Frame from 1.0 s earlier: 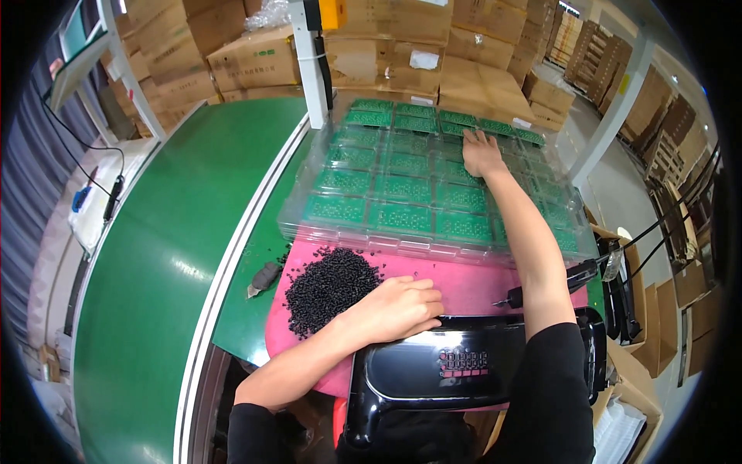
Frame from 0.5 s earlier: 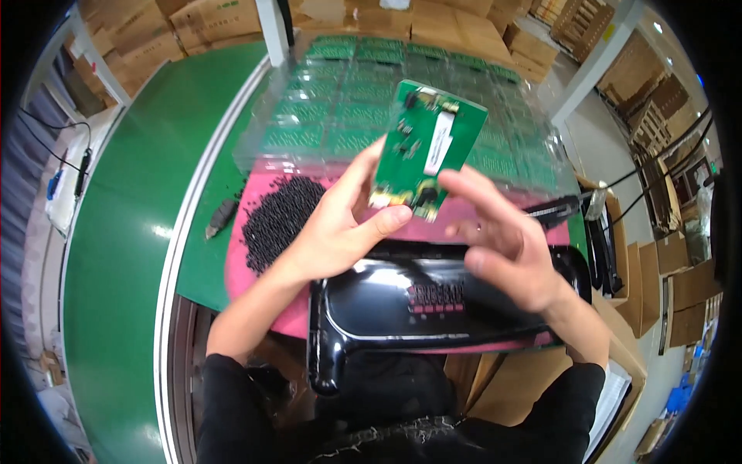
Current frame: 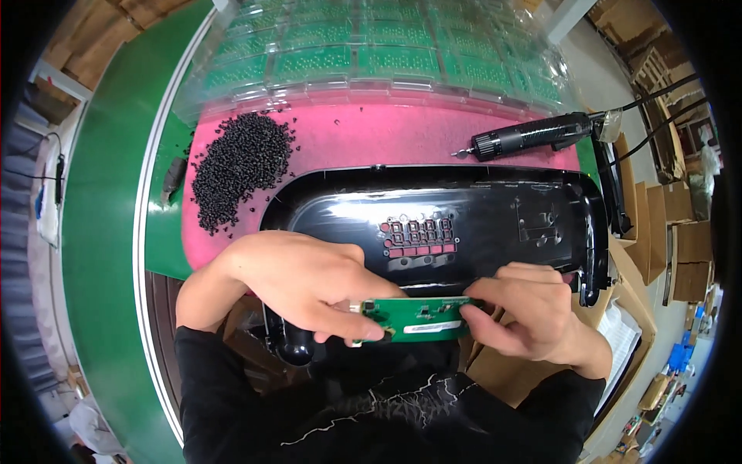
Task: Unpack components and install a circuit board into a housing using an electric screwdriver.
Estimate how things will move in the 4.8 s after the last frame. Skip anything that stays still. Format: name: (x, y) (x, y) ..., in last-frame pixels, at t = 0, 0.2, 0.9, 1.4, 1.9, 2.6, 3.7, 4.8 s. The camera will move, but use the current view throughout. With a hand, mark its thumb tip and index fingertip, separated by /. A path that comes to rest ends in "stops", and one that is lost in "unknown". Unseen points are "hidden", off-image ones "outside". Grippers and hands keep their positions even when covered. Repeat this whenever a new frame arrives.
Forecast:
green circuit board: (415, 319) (424, 296) (422, 239) (417, 230) stops
black electric screwdriver: (527, 136) (527, 136) (527, 136) (527, 136) (527, 136) (527, 136) (538, 109) (524, 235)
left hand: (369, 334)/(402, 312) (379, 304)/(405, 263) (373, 269)/(397, 210) (368, 261)/(379, 205) (373, 266)/(383, 201) (315, 125)/(313, 126) (282, 144)/(286, 131) (398, 226)/(392, 215)
right hand: (474, 303)/(479, 288) (497, 276)/(482, 268) (473, 271)/(478, 215) (469, 255)/(470, 205) (466, 260)/(474, 195) (387, 337)/(431, 415) (589, 84)/(606, 75) (663, 318)/(644, 212)

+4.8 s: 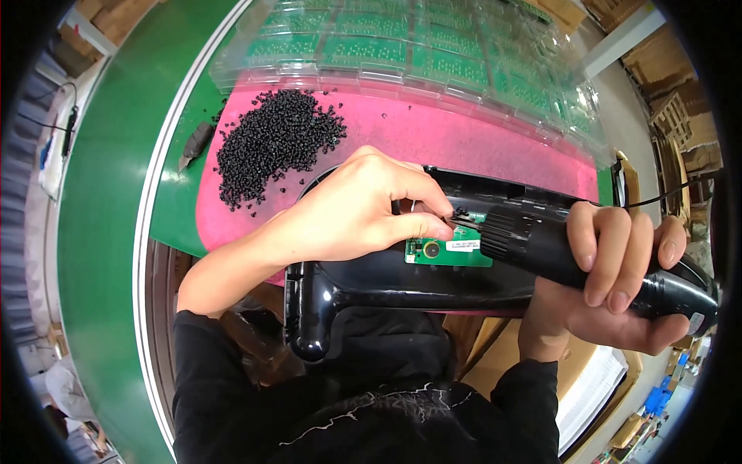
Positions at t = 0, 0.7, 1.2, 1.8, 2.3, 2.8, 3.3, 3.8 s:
black electric screwdriver: (586, 258) (570, 262) (578, 255) (591, 224) (587, 220) (559, 272) (547, 239) (532, 216)
small black screw: (450, 219) (452, 225) (471, 222) hidden hidden hidden hidden hidden
small black screw: hidden hidden hidden hidden hidden (441, 231) (424, 220) hidden
left hand: (444, 232)/(438, 220) (438, 241)/(439, 217) (434, 206)/(431, 197) (411, 253)/(418, 241) (413, 245)/(414, 236) (429, 239)/(428, 224) (421, 216)/(415, 201) (425, 191)/(413, 174)
right hand: (675, 340)/(670, 252) (652, 356)/(652, 257) (653, 344)/(641, 231) (644, 236)/(595, 188) (616, 232)/(571, 178) (647, 398)/(662, 283) (649, 317)/(612, 203) (618, 226)/(543, 162)

